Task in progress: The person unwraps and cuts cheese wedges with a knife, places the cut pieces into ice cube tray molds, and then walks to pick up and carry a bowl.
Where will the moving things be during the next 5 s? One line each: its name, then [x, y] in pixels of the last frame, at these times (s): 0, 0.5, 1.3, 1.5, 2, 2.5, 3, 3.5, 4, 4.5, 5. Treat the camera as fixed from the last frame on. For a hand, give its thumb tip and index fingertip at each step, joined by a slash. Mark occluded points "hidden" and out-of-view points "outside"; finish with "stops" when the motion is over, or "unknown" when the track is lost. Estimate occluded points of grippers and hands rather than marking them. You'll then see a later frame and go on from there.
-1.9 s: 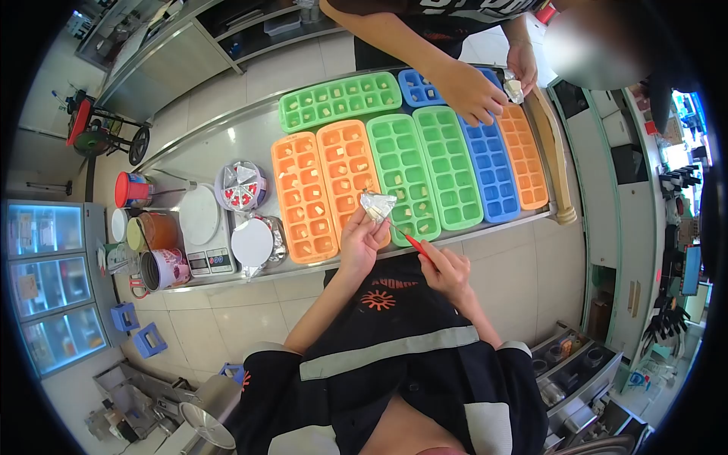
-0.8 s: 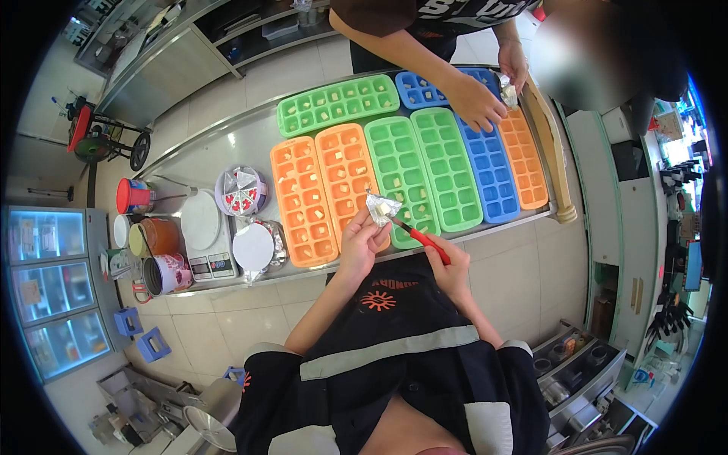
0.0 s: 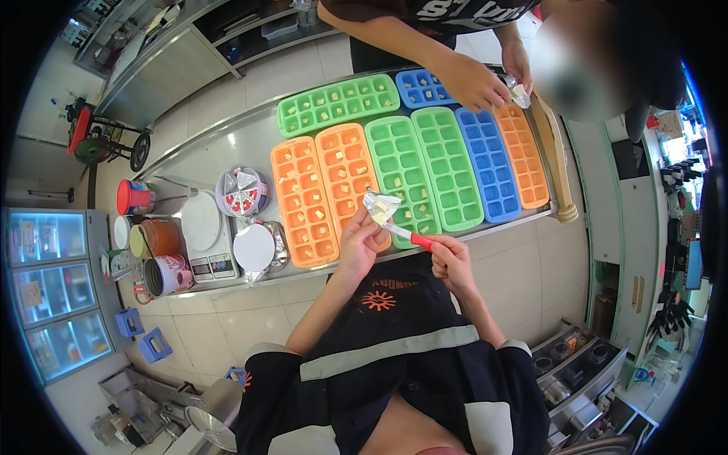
red-handled knife: [414, 238] [433, 199] [408, 187] [417, 186] [420, 196] [384, 193] [391, 203] [392, 206] [396, 208] [392, 206] [388, 203]
partly used foil cheese wedge: [381, 207] [368, 205] [380, 163] [373, 158] hidden hidden hidden hidden hidden hidden hidden
foil-wrapped cheese wedge: hidden hidden hidden hidden hidden hidden [246, 273] [251, 276] [238, 265] [238, 253] [253, 251]
white round cardboard disc: [254, 248] [254, 248] [254, 248] [254, 248] [254, 248] [251, 249] [214, 244] [237, 246] [218, 238] [220, 237] [236, 239]
left hand: [375, 225]/[377, 200] [365, 223]/[365, 200] [376, 173]/[377, 153] [369, 171]/[366, 147] [228, 241]/[213, 221] [264, 263]/[252, 242] [214, 256]/[205, 241] [252, 270]/[251, 249] [232, 267]/[220, 247] [231, 261]/[228, 259] [243, 256]/[242, 252]
right hand: [435, 243]/[425, 239] [448, 221]/[445, 207] [422, 207]/[420, 192] [427, 203]/[426, 189] [436, 212]/[435, 199] [405, 208]/[398, 197] [410, 217]/[405, 206] [410, 221]/[406, 209] [414, 222]/[409, 209] unknown

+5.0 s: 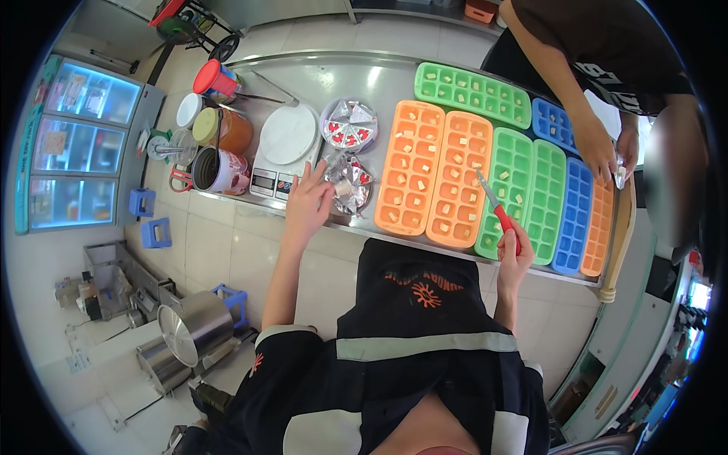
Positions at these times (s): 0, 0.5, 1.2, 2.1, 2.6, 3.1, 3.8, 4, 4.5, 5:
red-handled knife: [498, 209] [496, 208] [484, 219] [517, 221] [532, 252] [528, 255] [521, 254] [530, 252] [514, 255] [527, 262]
foil-wrapped cheese wedge: [342, 189] [356, 196] [463, 254] [483, 225] [484, 233] [485, 239] [483, 234] [485, 236] [486, 239] [472, 259]
white round cardboard disc: [326, 168] [351, 178] stops
left hand: [329, 189]/[328, 185] [343, 197]/[350, 196] [454, 228]/[454, 240] [467, 219]/[481, 221] [468, 222]/[480, 225] [469, 233]/[481, 233] [467, 226]/[482, 227] [468, 227]/[483, 228] [472, 227]/[484, 230] [466, 242]/[475, 248]
right hand: [511, 230]/[508, 218] [510, 228]/[506, 216] [488, 235]/[471, 227] [513, 238]/[508, 229] [547, 263]/[549, 250] [547, 270]/[547, 255] [538, 271]/[539, 260] [545, 266]/[547, 256] [530, 268]/[521, 258] [551, 270]/[549, 258]

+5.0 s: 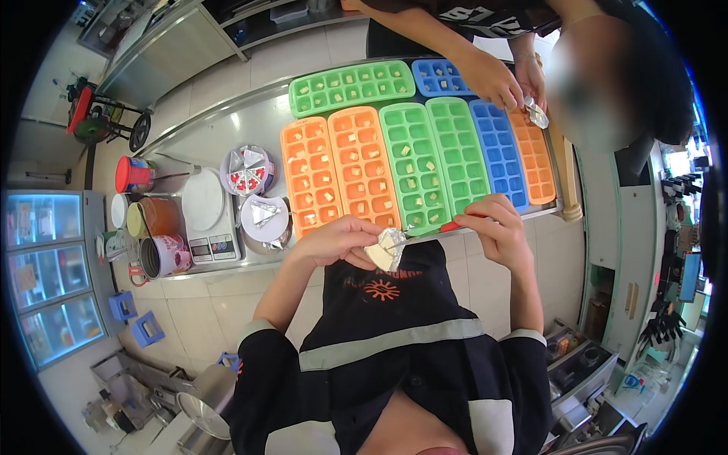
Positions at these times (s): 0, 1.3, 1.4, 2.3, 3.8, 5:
red-handled knife: [444, 229] [456, 167] [455, 166] [440, 146] [438, 182] [439, 155]
foil-wrapped cheese wedge: [387, 249] [399, 158] [398, 157] [391, 149] [370, 169] [359, 169]
left hand: [373, 236]/[389, 236] [386, 161]/[397, 153] [385, 158]/[396, 150] [377, 151]/[389, 146] [365, 182]/[372, 164] [354, 180]/[357, 163]
right hand: [475, 225]/[464, 216] [474, 184]/[471, 172] [475, 181]/[472, 169] [457, 160]/[454, 148] [464, 199]/[459, 183] [457, 169]/[454, 157]

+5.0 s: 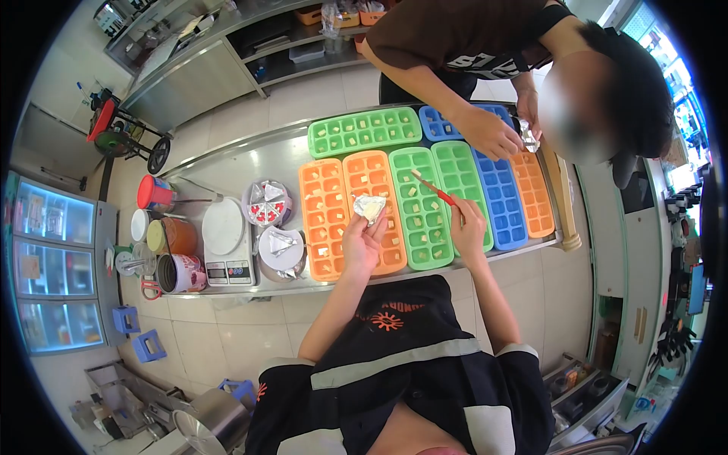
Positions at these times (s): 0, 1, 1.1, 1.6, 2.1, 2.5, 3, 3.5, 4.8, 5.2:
red-handled knife: [441, 195] [424, 223] [423, 223] [419, 215] [426, 180] [423, 201] [414, 224] [413, 222] [459, 243] [488, 269]
foil-wrapped cheese wedge: [370, 207] [379, 203] [379, 204] [378, 205] [366, 204] [367, 203] [371, 203] [376, 203] [427, 208] [471, 231]
left hand: [364, 216]/[368, 201] [371, 211]/[377, 198] [371, 212]/[377, 198] [372, 214]/[377, 199] [360, 215]/[365, 199] [361, 213]/[366, 198] [365, 211]/[370, 196] [368, 212]/[373, 197] [420, 215]/[426, 205] [464, 240]/[474, 223]
right hand: [457, 206]/[454, 196] [445, 235]/[440, 223] [445, 235]/[439, 223] [445, 231]/[436, 218] [440, 189]/[439, 184] [443, 213]/[439, 201] [437, 240]/[430, 224] [438, 240]/[428, 225] [473, 258]/[474, 248] [496, 285]/[499, 277]

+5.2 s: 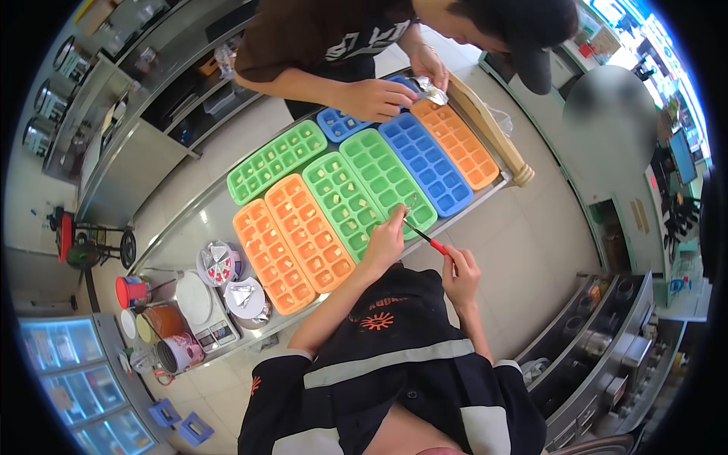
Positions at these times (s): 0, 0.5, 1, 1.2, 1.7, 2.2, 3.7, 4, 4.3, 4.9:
red-handled knife: [433, 243] [433, 246] [447, 228] [440, 224] [429, 216] [423, 232] [357, 259] [366, 262] [370, 263] [368, 251]
foil-wrapped cheese wedge: [406, 212] [330, 199] [258, 272] [238, 294] [245, 297] stops
foil-wrapped cheese wedge: hidden hidden hidden hidden hidden [188, 262] [335, 288] [334, 288] [328, 281] [345, 292]
left hand: [399, 225]/[402, 205] [326, 230]/[317, 204] [208, 303]/[192, 290] [239, 314]/[231, 299] [211, 265]/[204, 261] [195, 269]/[187, 260] [330, 286]/[337, 287] [331, 285]/[331, 290] [323, 282]/[323, 284] [341, 295]/[349, 296]
right hand: [449, 256]/[448, 247] [452, 256]/[446, 248] [458, 239]/[454, 229] [453, 234]/[450, 224] [443, 229]/[441, 214] [421, 244]/[418, 244] [348, 277]/[351, 281] [353, 284]/[349, 282] [356, 286]/[352, 282] [360, 281]/[358, 282]

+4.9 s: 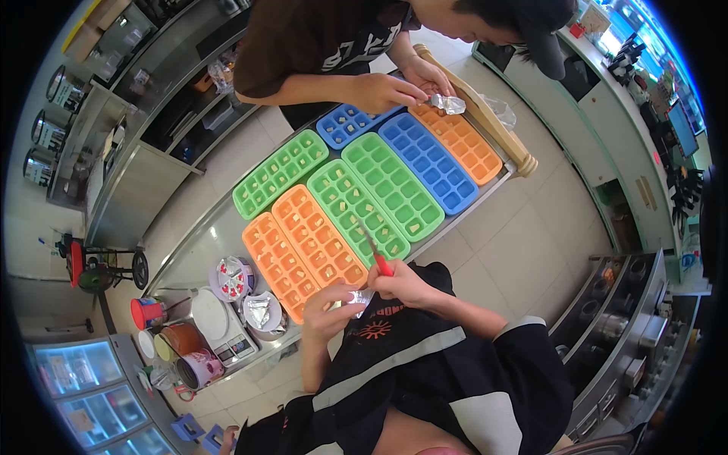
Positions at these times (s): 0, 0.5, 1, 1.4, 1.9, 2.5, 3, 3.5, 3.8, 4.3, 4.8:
red-handled knife: [378, 257] [386, 268] [366, 302] [365, 303] [383, 271] [387, 257] [384, 255] [386, 254] [386, 256] [389, 252] [393, 255]
foil-wrapped cheese wedge: [358, 299] [353, 298] [342, 303] [342, 294] [325, 275] [367, 280] [374, 289] stops
left hand: [354, 302]/[363, 303] [347, 302]/[350, 298] [359, 297]/[357, 286] [351, 283]/[349, 279] [305, 269]/[317, 260] [345, 266]/[352, 264] [359, 274]/[362, 272] [361, 280]/[359, 278] [360, 282]/[361, 279] [354, 278]/[364, 270] [356, 281]/[366, 270]
right hand: [372, 287]/[370, 288] [372, 294]/[370, 292] [377, 299]/[369, 289] [374, 294]/[367, 283] [380, 282]/[375, 268] [380, 279]/[372, 270] [378, 279]/[380, 280] [379, 276]/[381, 280] [380, 277]/[382, 280] [379, 274]/[382, 278] [390, 269]/[390, 271]

